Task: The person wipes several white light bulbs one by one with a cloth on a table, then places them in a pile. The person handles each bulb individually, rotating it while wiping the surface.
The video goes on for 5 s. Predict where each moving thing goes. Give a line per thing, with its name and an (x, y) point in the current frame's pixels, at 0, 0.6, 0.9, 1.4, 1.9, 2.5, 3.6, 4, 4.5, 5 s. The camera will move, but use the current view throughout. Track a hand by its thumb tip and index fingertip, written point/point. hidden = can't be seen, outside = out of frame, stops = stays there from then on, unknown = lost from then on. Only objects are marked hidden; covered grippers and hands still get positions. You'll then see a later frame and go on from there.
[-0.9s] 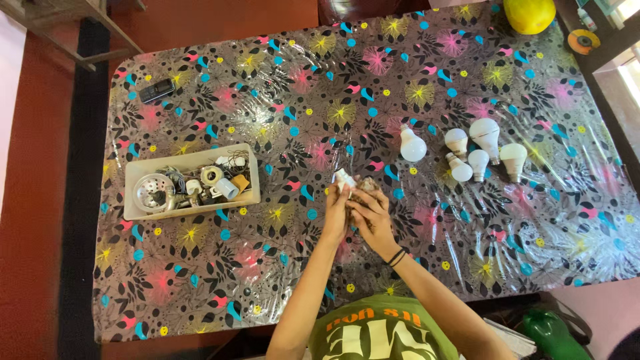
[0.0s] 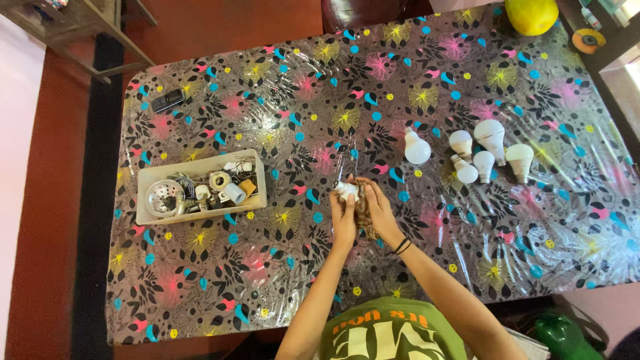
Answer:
small white light bulb: (347, 191) (352, 191) (349, 192) (352, 195) (340, 188) (336, 185) (386, 160) (388, 161) (395, 153) (395, 153)
brown patterned cloth: (364, 210) (362, 209) (374, 208) (363, 220) (372, 207) (366, 210) (391, 187) stops
left hand: (350, 196)/(347, 185) (354, 196)/(348, 184) (350, 196)/(347, 187) (345, 194)/(345, 184) (335, 187)/(345, 186) (320, 187)/(330, 182) (386, 152)/(383, 156) (384, 151)/(376, 155) (440, 148)/(438, 146) (446, 169)/(446, 165)
right hand: (368, 187)/(359, 179) (371, 191)/(369, 182) (368, 200)/(368, 185) (373, 196)/(358, 198) (350, 207)/(345, 188) (372, 212)/(363, 203) (397, 166)/(396, 142) (409, 153)/(410, 139) (451, 149)/(458, 128) (461, 144)/(467, 124)

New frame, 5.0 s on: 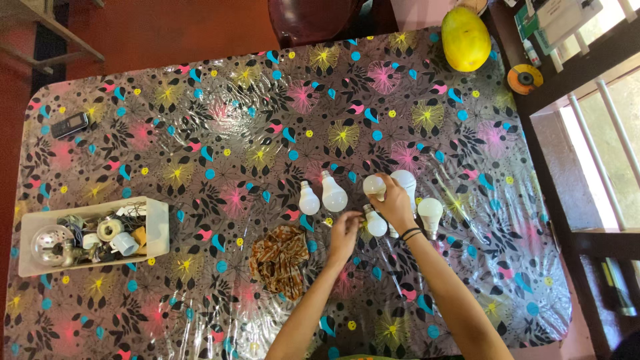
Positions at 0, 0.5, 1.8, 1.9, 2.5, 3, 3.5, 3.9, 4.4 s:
brown patterned cloth: (279, 260) (279, 260) (242, 290) (254, 286) (232, 279) (232, 276) (240, 279) (243, 280) (245, 277)
white bulb with cream body: (375, 187) (335, 215) (229, 259) (231, 263) (229, 262) (230, 258) (229, 258) (232, 262) (230, 257)
left hand: (357, 219)/(359, 215) (307, 218)/(311, 215) (222, 252)/(231, 248) (222, 253)/(232, 250) (222, 255)/(232, 250) (225, 251)/(232, 249) stops
right hand: (370, 197)/(378, 176) (336, 222)/(339, 200) (218, 285)/(214, 279) (228, 269)/(228, 263) (229, 291)/(220, 286) (227, 285)/(220, 278) (226, 281)/(219, 277) (227, 276)/(223, 270) (230, 285)/(224, 279)

